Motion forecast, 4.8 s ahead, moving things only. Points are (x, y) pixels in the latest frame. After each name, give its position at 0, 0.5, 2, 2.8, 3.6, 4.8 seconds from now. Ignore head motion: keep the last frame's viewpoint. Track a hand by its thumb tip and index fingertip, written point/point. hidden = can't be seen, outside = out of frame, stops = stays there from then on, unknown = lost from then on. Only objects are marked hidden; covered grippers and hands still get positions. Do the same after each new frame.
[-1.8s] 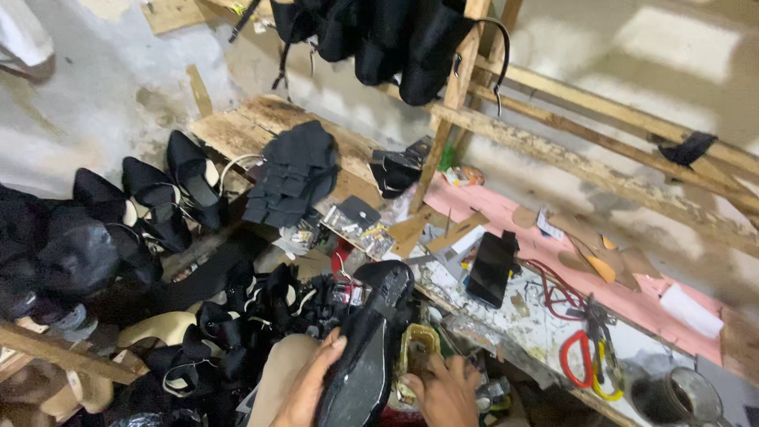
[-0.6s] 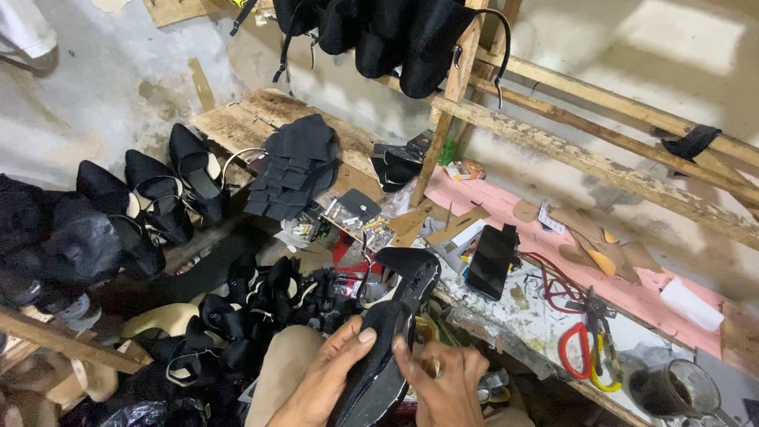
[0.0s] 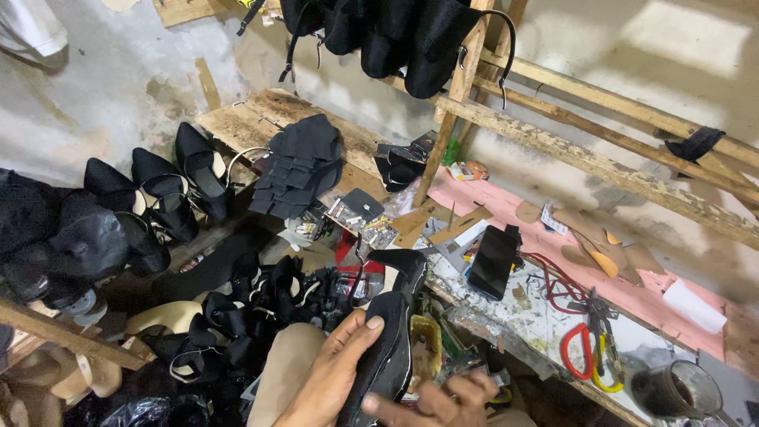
black pointed-toe shoe: (384, 342) (383, 360) (380, 332) (383, 337) (409, 308) (398, 323)
left hand: (377, 327)/(386, 330) (379, 329)/(386, 328) (376, 302)/(386, 307) (377, 307)/(386, 312) (402, 330)/(403, 288) (393, 330)/(401, 311)
right hand: (398, 405)/(377, 397) (397, 392)/(379, 384) (416, 372)/(391, 338) (414, 370)/(374, 358) (414, 333)/(439, 295) (428, 362)/(418, 316)

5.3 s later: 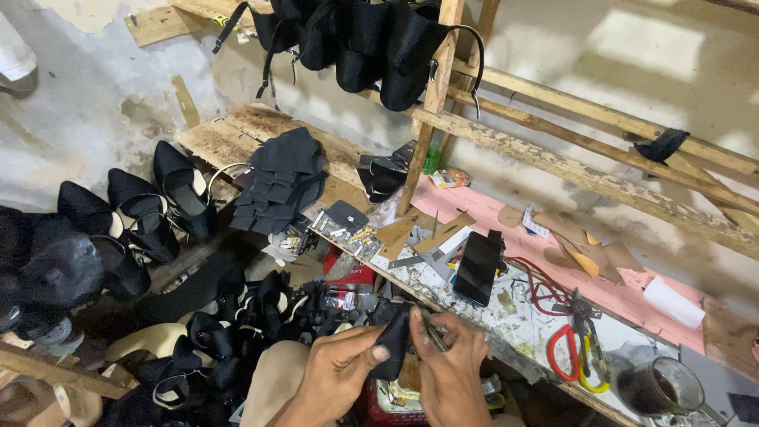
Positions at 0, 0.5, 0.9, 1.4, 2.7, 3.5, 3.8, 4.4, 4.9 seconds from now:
black pointed-toe shoe: (390, 342) (391, 361) (383, 367) (349, 372) (368, 385) (361, 378) (359, 368) (365, 378) (370, 380)
left hand: (385, 350)/(391, 329) (384, 343)/(394, 343) (381, 339)/(389, 345) (344, 320)/(363, 326) (370, 328)/(387, 339) (350, 309)/(368, 313) (347, 306)/(364, 311) (361, 320)/(380, 328) (369, 326)/(387, 339)
right hand: (428, 357)/(409, 315) (443, 345)/(421, 312) (432, 357)/(399, 341) (414, 363)/(408, 332) (420, 372)/(377, 355) outside/(360, 406) outside/(352, 418) (418, 392)/(376, 370) (419, 369)/(374, 361)

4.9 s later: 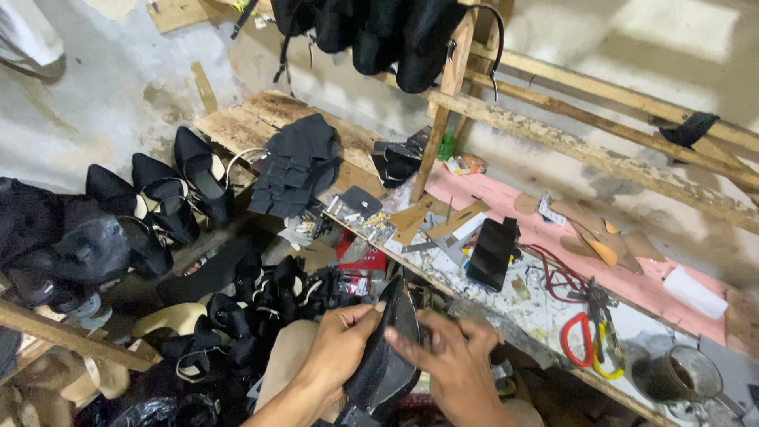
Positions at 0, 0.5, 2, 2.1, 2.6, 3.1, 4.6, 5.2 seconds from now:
black pointed-toe shoe: (382, 359) (377, 362) (382, 360) (389, 358) (370, 286) (554, 234) hidden hidden
left hand: (381, 308)/(399, 321) (372, 314)/(389, 326) (376, 297)/(395, 298) (382, 297)/(401, 296) (340, 237)/(355, 229) (494, 197)/(506, 181) outside (197, 209)/(168, 189)
right hand: (430, 350)/(387, 341) (430, 352)/(401, 342) (441, 347)/(402, 321) (453, 344)/(405, 311) (416, 344)/(456, 309) (557, 329)/(702, 336) (469, 308)/(471, 281) (379, 305)/(380, 281)

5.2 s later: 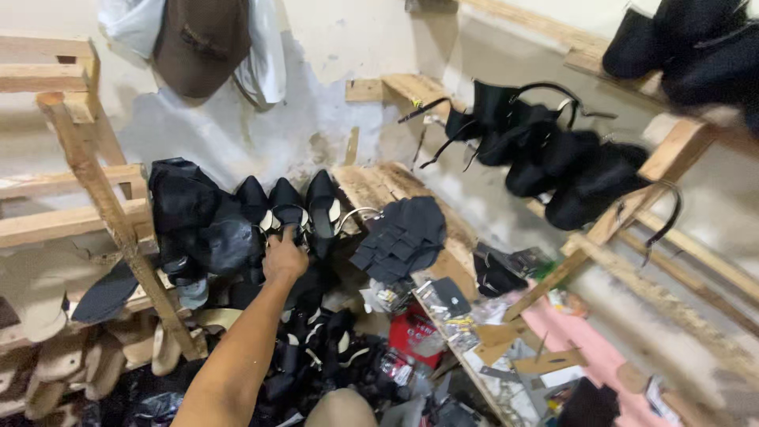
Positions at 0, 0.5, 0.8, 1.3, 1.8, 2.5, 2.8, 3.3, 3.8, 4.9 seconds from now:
black pointed-toe shoe: (287, 219) (288, 225) (285, 212) (452, 425) outside (396, 382) (439, 391) (450, 411) outside outside
left hand: (307, 241)/(292, 214) (290, 219)/(273, 218) (290, 215)/(274, 222) outside (317, 417)/outside (357, 410)/(383, 396) (406, 420)/(425, 409) outside/(436, 426) (421, 423)/outside (390, 392)/(401, 390)
right hand: (423, 410)/(429, 382) (365, 335)/(379, 305) (361, 342)/(379, 310) (516, 409)/(542, 404) outside outside outside outside outside outside

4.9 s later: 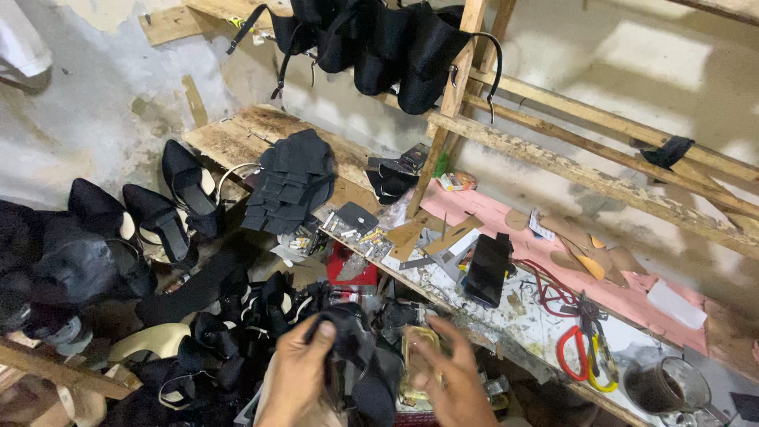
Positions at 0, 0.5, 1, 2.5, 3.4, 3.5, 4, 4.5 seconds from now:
black pointed-toe shoe: (359, 359) (340, 334) (372, 332) (353, 365) (358, 367) (354, 365) (353, 370) (344, 367)
left hand: (332, 324)/(345, 316) (292, 341)/(307, 312) (337, 350)/(350, 320) (363, 312)/(371, 331) (360, 310)/(369, 323) (361, 312)/(370, 324) (365, 317)/(371, 338) (358, 318)/(367, 333)
right hand: (416, 375)/(411, 341) (420, 377)/(431, 365) (396, 378)/(377, 342) (379, 401)/(376, 350) (378, 383)/(356, 371) (379, 392)/(363, 355) (387, 381)/(365, 356) (396, 372)/(373, 346)

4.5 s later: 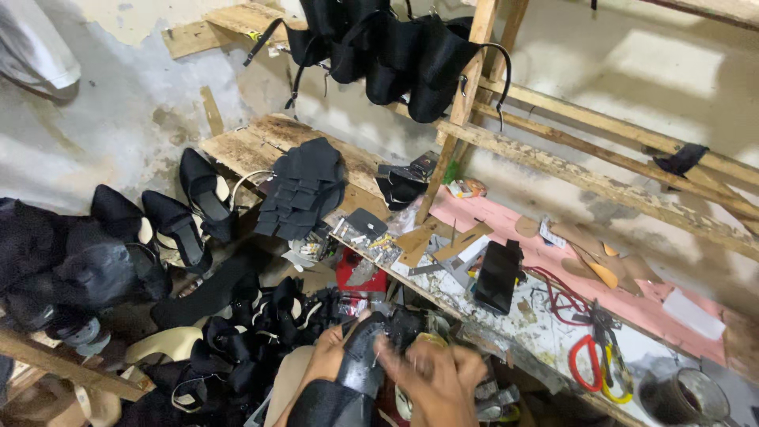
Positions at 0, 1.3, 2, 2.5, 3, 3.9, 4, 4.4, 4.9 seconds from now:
black pointed-toe shoe: (353, 374) (354, 360) (385, 365) (384, 362) (382, 366) (352, 356) (357, 349) (382, 345) (381, 347)
left hand: (367, 324)/(376, 340) (323, 341)/(344, 332) (360, 365)/(385, 340) (363, 357)/(387, 328) (363, 362)/(387, 333) (327, 337)/(343, 340) (336, 338)/(351, 329) (365, 345)/(382, 337) (369, 334)/(383, 333)
right hand: (405, 378)/(382, 352) (428, 377)/(445, 394) (436, 370)/(405, 347) (408, 394)/(397, 372) (416, 399)/(391, 380) (432, 369)/(437, 382) (449, 355)/(427, 366) (422, 373)/(409, 342) (413, 405)/(386, 386)

